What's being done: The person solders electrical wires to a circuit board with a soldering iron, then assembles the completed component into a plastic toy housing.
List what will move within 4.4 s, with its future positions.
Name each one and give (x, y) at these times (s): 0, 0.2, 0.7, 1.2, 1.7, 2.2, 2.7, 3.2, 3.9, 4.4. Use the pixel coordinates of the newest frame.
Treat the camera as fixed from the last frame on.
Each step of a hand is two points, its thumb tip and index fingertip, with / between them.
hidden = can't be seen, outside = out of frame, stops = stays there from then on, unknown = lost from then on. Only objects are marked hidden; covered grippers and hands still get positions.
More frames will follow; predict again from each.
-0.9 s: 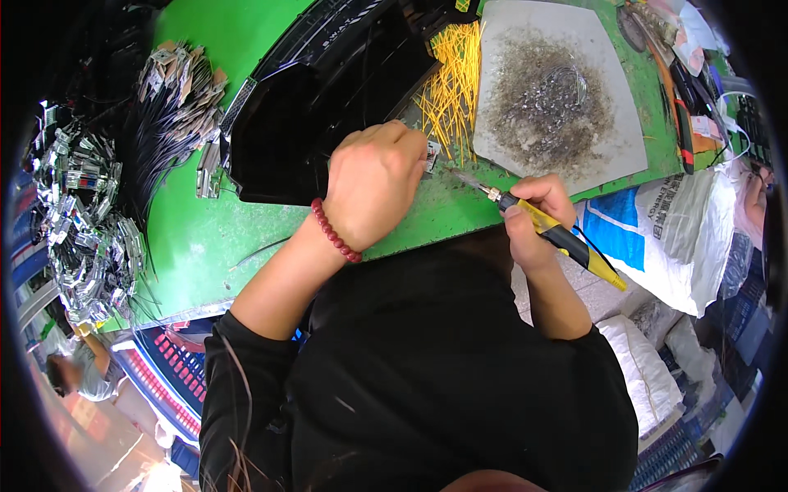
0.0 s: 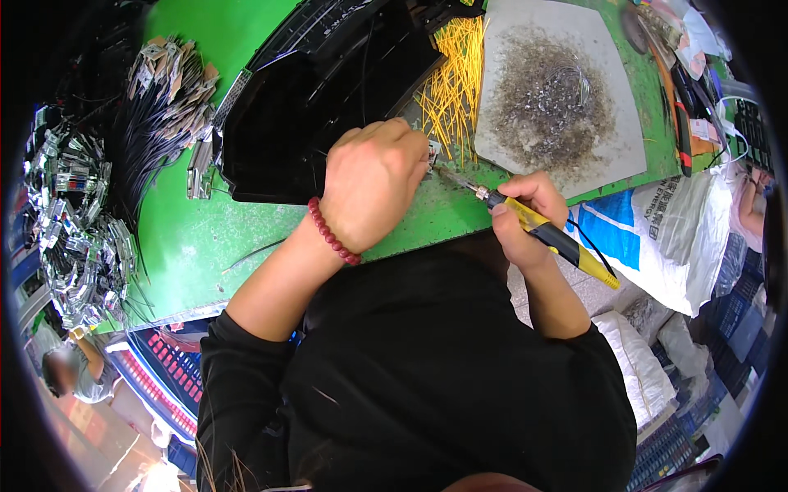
yellow and black soldering iron: (542, 229) (549, 229) (546, 231) (542, 229) (539, 230) (547, 231) (540, 233) (541, 223) (456, 184) (590, 194)
black plastic toy car housing: (326, 98) (326, 98) (326, 98) (326, 98) (326, 98) (326, 98) (326, 98) (326, 98) (312, 45) (374, 70)
small circuit board with wires: (432, 154) (433, 153) (434, 152) (433, 152) (433, 150) (433, 150) (433, 152) (435, 152) (400, 163) (480, 141)
left hand: (419, 162)/(413, 160) (418, 162)/(414, 160) (417, 163)/(415, 160) (417, 163)/(415, 160) (417, 163)/(414, 161) (417, 161)/(414, 160) (418, 162)/(415, 160) (418, 163)/(415, 161) (360, 194)/(358, 140) (233, 206)/(244, 178)
right hand: (492, 207)/(503, 192) (504, 206)/(516, 193) (500, 208)/(513, 195) (498, 208)/(510, 195) (493, 210)/(506, 195) (503, 212)/(515, 196) (493, 214)/(507, 197) (508, 210)/(523, 182) (399, 165)/(404, 148) (514, 131)/(575, 73)

